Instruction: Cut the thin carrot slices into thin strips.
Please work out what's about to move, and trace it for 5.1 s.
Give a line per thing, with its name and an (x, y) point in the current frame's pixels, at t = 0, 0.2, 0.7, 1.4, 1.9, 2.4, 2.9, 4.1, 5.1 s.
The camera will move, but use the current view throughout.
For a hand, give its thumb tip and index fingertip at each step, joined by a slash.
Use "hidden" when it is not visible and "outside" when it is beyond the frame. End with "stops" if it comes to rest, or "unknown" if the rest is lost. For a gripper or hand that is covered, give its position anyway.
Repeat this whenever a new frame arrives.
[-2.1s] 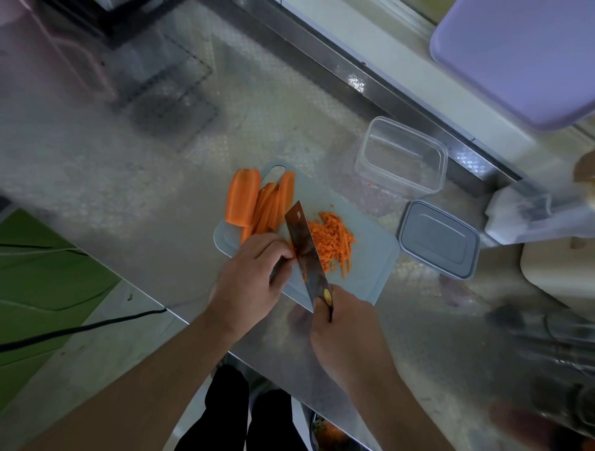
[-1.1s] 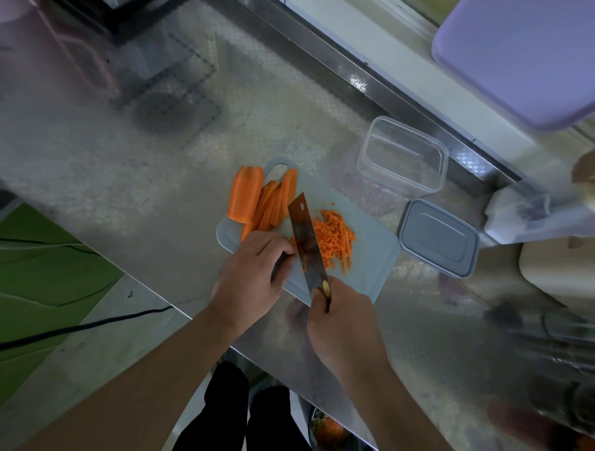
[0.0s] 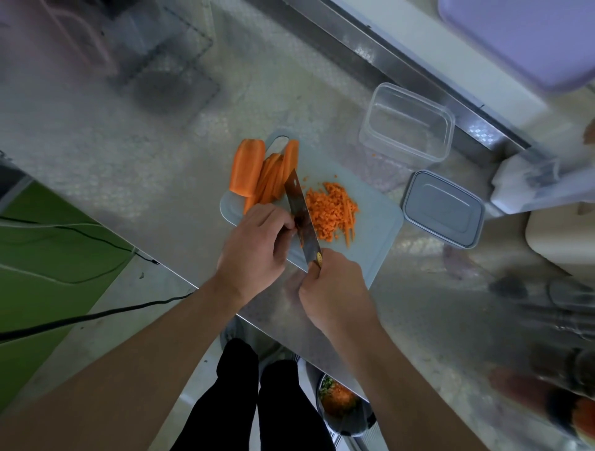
steel cleaver with black handle: (305, 223) (306, 223) (308, 223) (303, 226) (324, 228) (367, 211) (394, 210) (400, 199) (334, 224)
pile of diced carrot: (326, 212) (326, 212) (326, 212) (326, 212) (326, 212) (326, 212) (326, 212) (326, 212) (353, 205)
bunch of thin carrot strips: (348, 216) (348, 216) (348, 216) (348, 216) (348, 216) (353, 216) (358, 216) (342, 221) (275, 197)
left hand: (284, 231)/(284, 230) (289, 236)/(288, 227) (289, 234)/(287, 223) (286, 234)/(285, 225) (295, 228)/(296, 224) (317, 209)/(318, 208) (364, 215)/(341, 233) (352, 223)/(348, 224) (287, 214)/(280, 218)
right hand: (319, 265)/(316, 278) (318, 265)/(317, 279) (320, 263)/(321, 282) (313, 268)/(310, 282) (332, 265)/(333, 283) (370, 247)/(379, 267) (396, 247)/(400, 264) (402, 231)/(406, 251) (331, 262)/(335, 276)

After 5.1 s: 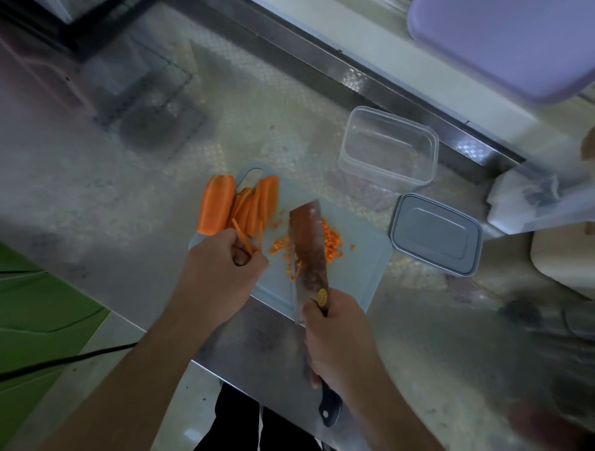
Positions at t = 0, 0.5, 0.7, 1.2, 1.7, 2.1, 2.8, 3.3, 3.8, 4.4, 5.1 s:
steel cleaver with black handle: (311, 263) (292, 270) (317, 263) (323, 260) (324, 252) (320, 241) (313, 244) (314, 240) (307, 235) (305, 238) (311, 232)
pile of diced carrot: (329, 242) (321, 242) (333, 241) (326, 229) stops
bunch of thin carrot strips: (244, 238) (238, 234) (243, 237) (268, 242) (281, 243) (288, 250) (284, 251) (288, 249) (288, 251) (292, 250) (294, 248)
left hand: (259, 254)/(251, 260) (253, 252)/(248, 256) (255, 251)/(251, 254) (269, 257)/(261, 262) (284, 257)/(274, 248) (279, 255)/(274, 254) (275, 255)/(267, 257) (275, 258)/(273, 258) (274, 261)/(274, 258) (283, 255)/(283, 253) (286, 252)/(289, 250)
right hand: (311, 307)/(313, 324) (287, 308)/(284, 326) (312, 303)/(311, 321) (323, 301)/(325, 319) (329, 290)/(335, 312) (328, 277)/(333, 299) (323, 282)/(329, 303) (324, 278)/(328, 299) (319, 273)/(318, 287) (316, 278)/(316, 293) (320, 275)/(320, 292)

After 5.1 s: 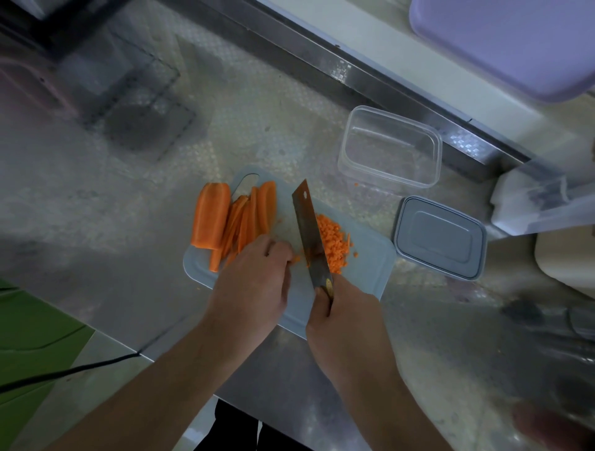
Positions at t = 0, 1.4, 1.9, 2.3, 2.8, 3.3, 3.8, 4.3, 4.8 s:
steel cleaver with black handle: (313, 244) (301, 254) (302, 252) (306, 252) (306, 249) (307, 242) (310, 243) (305, 249) (315, 249)
left hand: (287, 263)/(290, 260) (284, 266)/(280, 262) (282, 269)/(282, 262) (286, 263)/(285, 263) (285, 262)/(286, 259) (287, 259)/(288, 257) (288, 256)/(289, 252) (288, 258)/(289, 253) (267, 262)/(270, 252)
right hand: (324, 288)/(326, 308) (311, 305)/(303, 315) (308, 299)/(303, 313) (312, 295)/(305, 308) (313, 290)/(309, 309) (311, 284)/(308, 303) (315, 287)/(312, 304) (311, 291)/(307, 304) (318, 292)/(316, 311)

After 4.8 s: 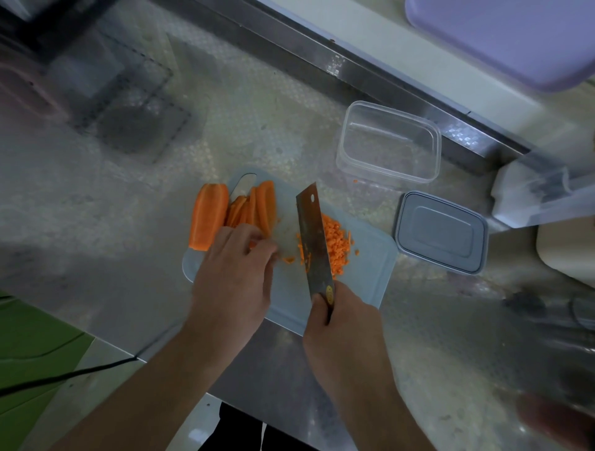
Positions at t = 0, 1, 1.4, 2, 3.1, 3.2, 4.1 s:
steel cleaver with black handle: (316, 248) (303, 248) (301, 251) (313, 251) (388, 240) (378, 238) (301, 256)
left hand: (268, 263)/(270, 253) (262, 257)/(269, 256) (262, 263)/(268, 261) (286, 267)/(288, 261) (345, 211)/(346, 210) (314, 224)/(315, 219) (282, 266)/(279, 271)
right hand: (320, 291)/(319, 312) (310, 291)/(306, 309) (308, 296)/(303, 314) (317, 293)/(312, 308) (383, 278)/(377, 297) (373, 278)/(373, 301) (309, 302)/(304, 309)

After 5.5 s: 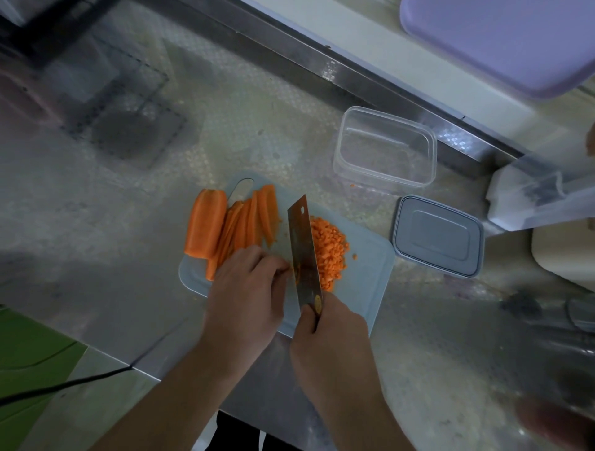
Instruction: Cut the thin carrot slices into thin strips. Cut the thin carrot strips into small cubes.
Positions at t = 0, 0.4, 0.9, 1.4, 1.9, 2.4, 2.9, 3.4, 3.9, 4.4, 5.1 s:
steel cleaver with black handle: (305, 259) (314, 258) (308, 263) (318, 252) (346, 240) (316, 253) (327, 281) (331, 286) (334, 263) (374, 240) (369, 233)
single thin carrot strip: hidden hidden hidden hidden hidden (347, 243) (353, 267) (353, 266) (353, 267) (352, 269) (317, 224)
left hand: (282, 270)/(283, 272) (282, 272)/(282, 272) (278, 274)/(286, 268) (293, 264)/(302, 251) (316, 285)/(330, 257) (256, 193)/(263, 207) (338, 252)/(337, 247) (340, 254)/(331, 262) (304, 150)/(317, 138) (325, 255)/(337, 246) (285, 239)/(289, 235)
right hand: (309, 301)/(303, 313) (315, 298)/(309, 312) (310, 302)/(301, 311) (320, 295)/(316, 315) (340, 280)/(338, 301) (343, 287)/(360, 271) (341, 308)/(356, 284) (346, 311)/(358, 294) (360, 304)/(370, 290) (391, 289)/(399, 304) (377, 281)/(389, 309)

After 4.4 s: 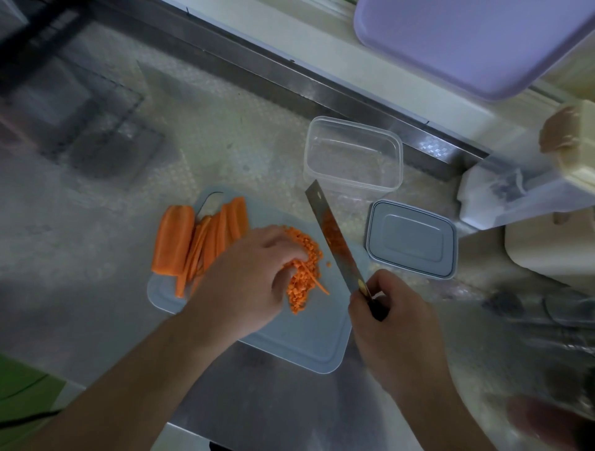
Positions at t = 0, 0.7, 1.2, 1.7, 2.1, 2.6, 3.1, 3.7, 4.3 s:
steel cleaver with black handle: (340, 246) (334, 240) (289, 270) (299, 265) (294, 265) (292, 271) (294, 275) (293, 270) (299, 267)
pile of diced carrot: (301, 267) (301, 267) (303, 258) (312, 253) (312, 253) (312, 253) (312, 255) (323, 254) (324, 250)
single thin carrot strip: (311, 277) (269, 234) (220, 240) (259, 237) (257, 250) stops
left hand: (295, 265)/(306, 255) (251, 251)/(255, 247) (230, 251)/(224, 265) (259, 255)/(262, 261) (243, 236)/(237, 205) (267, 255)/(253, 256) (255, 257)/(243, 274) (257, 260)/(247, 277) (266, 266)/(256, 277)
right hand: (360, 295)/(367, 310) (344, 288)/(356, 316) (295, 314)/(296, 327) (303, 310)/(305, 326) (301, 312)/(304, 330) (297, 314)/(301, 335) (302, 315)/(304, 334) (302, 311)/(304, 330) (309, 311)/(311, 330)

